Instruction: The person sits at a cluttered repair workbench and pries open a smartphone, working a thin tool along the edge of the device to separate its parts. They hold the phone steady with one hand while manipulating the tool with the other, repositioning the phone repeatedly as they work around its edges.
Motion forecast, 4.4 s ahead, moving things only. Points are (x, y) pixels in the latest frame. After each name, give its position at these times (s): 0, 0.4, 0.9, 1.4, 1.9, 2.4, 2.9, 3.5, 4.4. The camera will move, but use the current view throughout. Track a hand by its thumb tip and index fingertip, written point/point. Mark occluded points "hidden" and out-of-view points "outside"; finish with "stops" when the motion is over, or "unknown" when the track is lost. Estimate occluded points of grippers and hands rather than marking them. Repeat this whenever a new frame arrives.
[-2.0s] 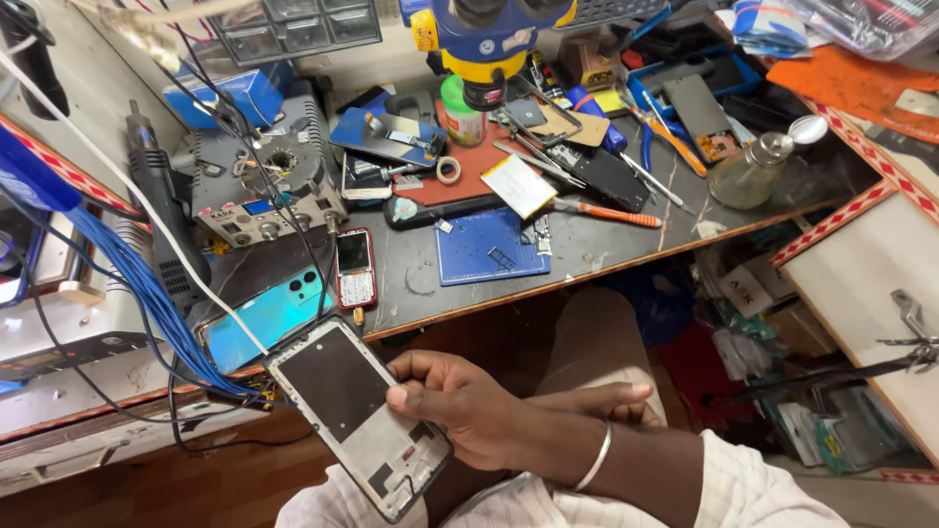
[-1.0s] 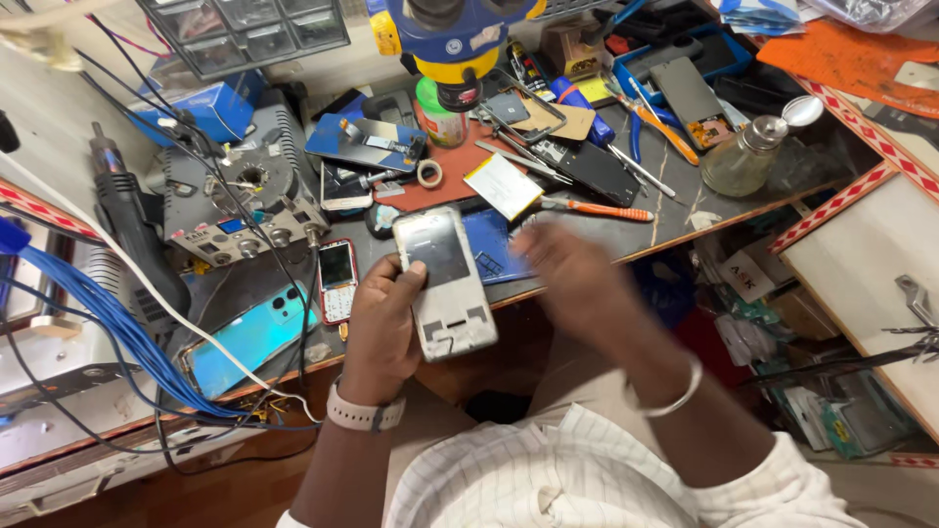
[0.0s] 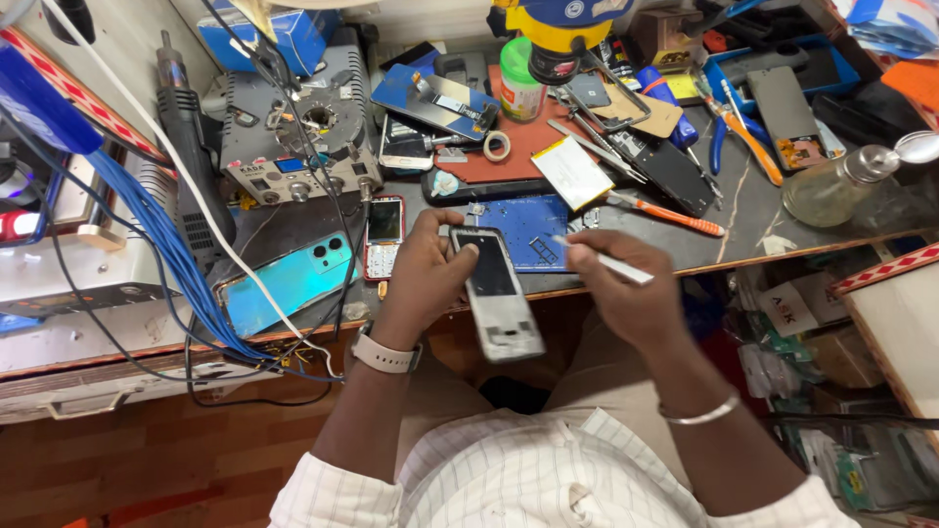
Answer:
opened silver and black smartphone frame: (497, 293) (509, 293) (512, 294) (509, 287) (494, 303) (495, 307) (488, 312) stops
thin silver blade tool: (609, 263) (547, 256) (548, 257) (545, 250) (556, 218) (527, 243) (568, 227) (585, 254) (566, 276)
left hand: (474, 248)/(462, 218) (479, 241)/(472, 222) (480, 242)/(474, 227) (477, 240)/(478, 229) (477, 243)/(489, 230) (482, 246)/(493, 231) (479, 248)/(492, 232) (492, 256)/(489, 261) (492, 264)/(482, 260)
right hand: (577, 255)/(572, 249) (528, 247)/(537, 243) (529, 249)/(540, 249) (525, 247)/(536, 246) (523, 235)/(527, 221) (527, 244)/(510, 229) (535, 235)/(544, 221) (560, 242)/(560, 229) (543, 272)/(546, 262)

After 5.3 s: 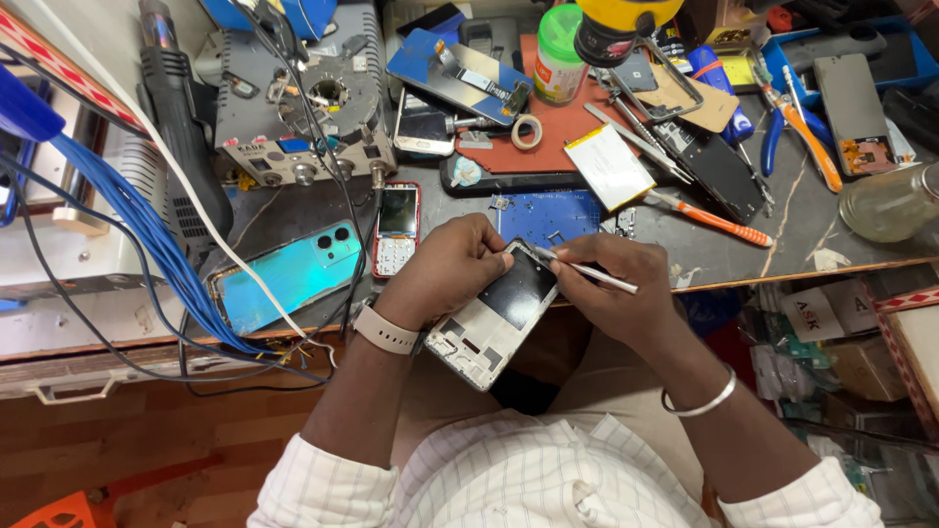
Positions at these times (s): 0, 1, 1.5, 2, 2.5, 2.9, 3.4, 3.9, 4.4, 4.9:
opened silver and black smartphone frame: (493, 314) (494, 311) (493, 297) (470, 248) (464, 244) (466, 253) (468, 255) (468, 255) (469, 259) (464, 252)
thin silver blade tool: (590, 271) (594, 266) (589, 262) (592, 260) (592, 255) (617, 268) (603, 271) (594, 276) (612, 276) (591, 279)
left hand: (509, 263)/(492, 259) (513, 259)/(501, 255) (487, 245)/(496, 248) (434, 222)/(429, 193) (420, 225)/(426, 202) (417, 230)/(429, 204) (423, 236)/(434, 207) (420, 226)/(435, 203) (424, 233)/(435, 208) (419, 225)/(432, 203)
right hand: (556, 268)/(561, 257) (562, 261)/(571, 254) (560, 259)/(566, 251) (564, 252)/(570, 246) (560, 252)/(567, 245) (579, 264)/(587, 258) (570, 264)/(578, 258) (568, 268)/(571, 260) (577, 267)/(586, 262) (565, 272)/(569, 264)

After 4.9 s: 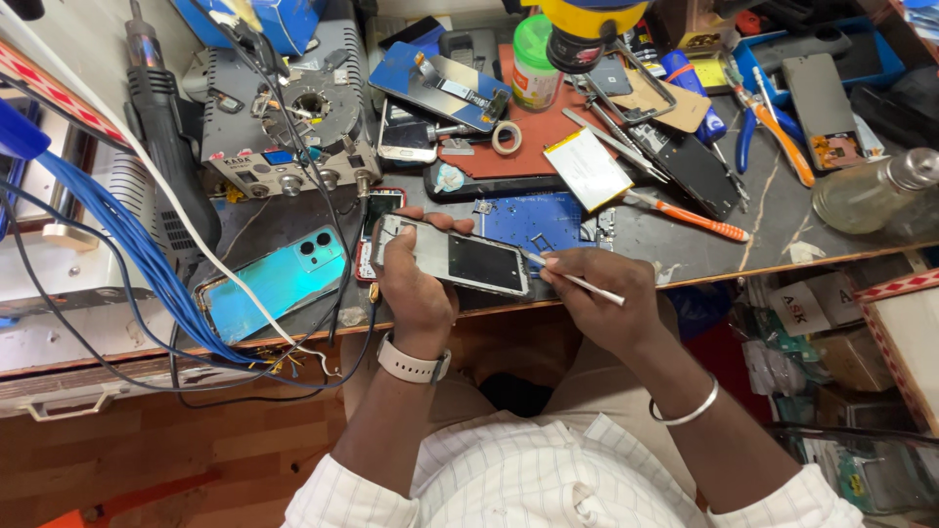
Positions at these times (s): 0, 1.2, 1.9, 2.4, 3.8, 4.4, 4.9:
opened silver and black smartphone frame: (450, 257) (451, 256) (449, 265) (447, 261) (469, 262) (470, 242) (455, 253)
thin silver blade tool: (575, 279) (597, 265) (586, 314) (578, 306) (571, 274) (551, 249) (564, 200)
left hand: (405, 232)/(417, 209) (401, 226)/(423, 203) (405, 227)/(431, 208) (407, 223)/(431, 205) (418, 214)/(446, 201) (419, 199)/(439, 186) (409, 217)/(429, 197)
right hand: (549, 273)/(553, 265) (559, 265)/(560, 249) (557, 303)/(572, 304) (548, 292)/(560, 294) (535, 277)/(542, 259) (550, 253)/(529, 238) (550, 184)/(540, 177)

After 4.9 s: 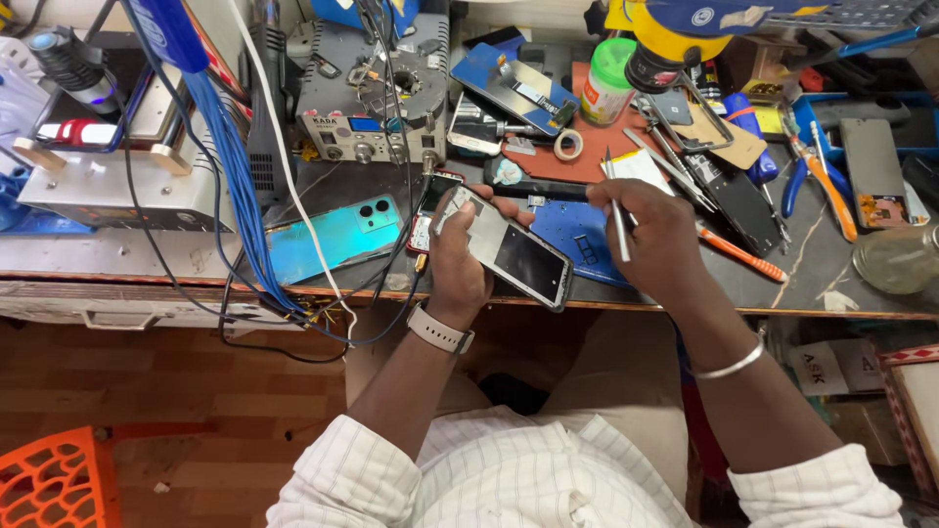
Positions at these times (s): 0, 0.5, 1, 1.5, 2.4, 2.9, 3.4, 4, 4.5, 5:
opened silver and black smartphone frame: (502, 248) (502, 255) (502, 259) (503, 257) (500, 257) (518, 260) (526, 239) (499, 247) stops
thin silver blade tool: (616, 214) (618, 286) (578, 287) (658, 255) (624, 327) (634, 321) (625, 315) (610, 320) (593, 308) (596, 313)
left hand: (466, 206)/(487, 192) (467, 214)/(489, 198) (466, 225)/(489, 201) (465, 215)/(490, 200) (465, 214)/(491, 203) (504, 217)/(522, 214) (521, 202)/(520, 191) (468, 202)/(492, 197) stops
right hand: (605, 198)/(597, 189) (590, 279)/(596, 268) (580, 275)/(572, 263) (632, 238)/(634, 224) (600, 312)/(607, 305) (607, 311)/(618, 303) (589, 297)/(599, 292) (584, 301)/(592, 295) stops

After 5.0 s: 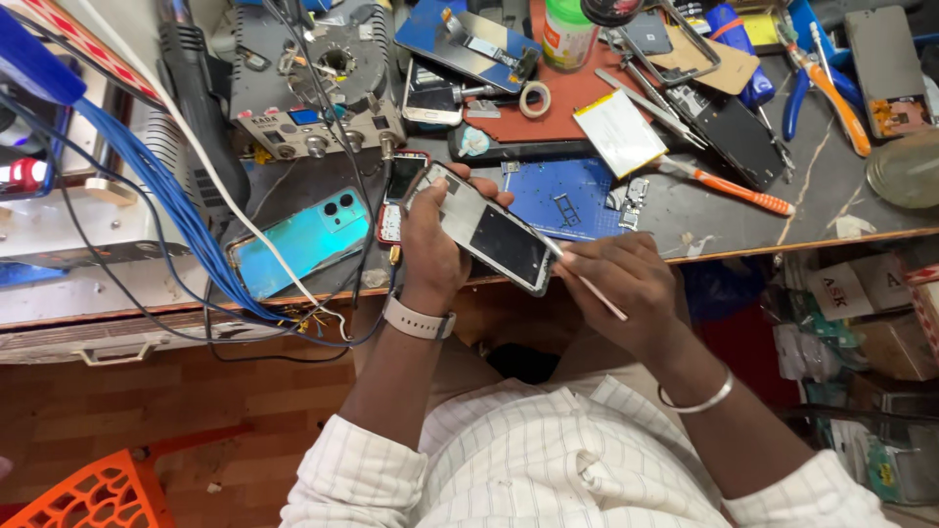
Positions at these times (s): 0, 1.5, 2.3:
thin silver blade tool: (585, 280) (569, 261) (687, 275)
left hand: (436, 185)/(465, 171) (439, 187)/(468, 179) (450, 199)/(468, 186)
right hand: (566, 269)/(572, 264) (537, 241)/(542, 236) (660, 243)/(665, 236)

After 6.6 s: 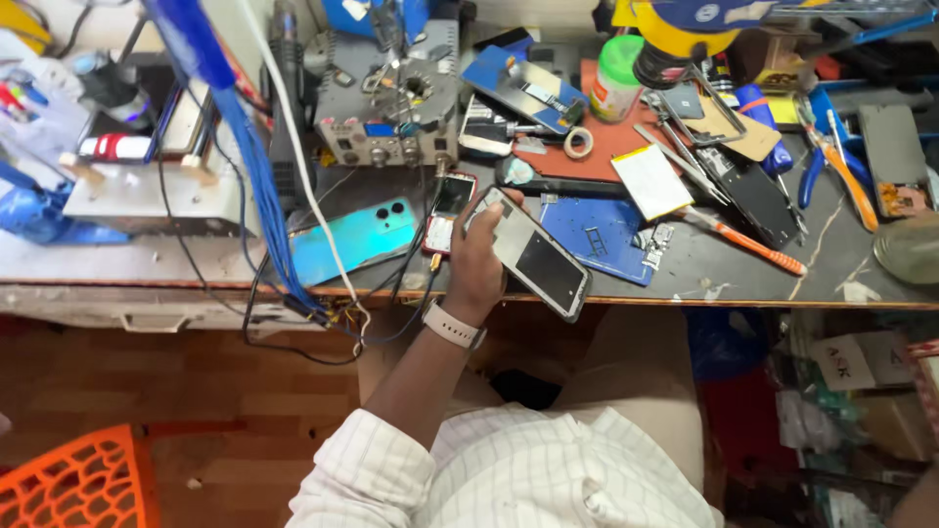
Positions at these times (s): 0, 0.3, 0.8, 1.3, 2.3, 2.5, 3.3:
thin silver blade tool: hidden (659, 319) (626, 321) (628, 320) (606, 305) (636, 330) (617, 313)
right hand: (934, 279)/(938, 264) (633, 305)/(639, 290) (605, 305)/(614, 298) (603, 300)/(612, 295) (588, 292)/(594, 287) (608, 305)/(615, 301) (595, 298)/(602, 293)

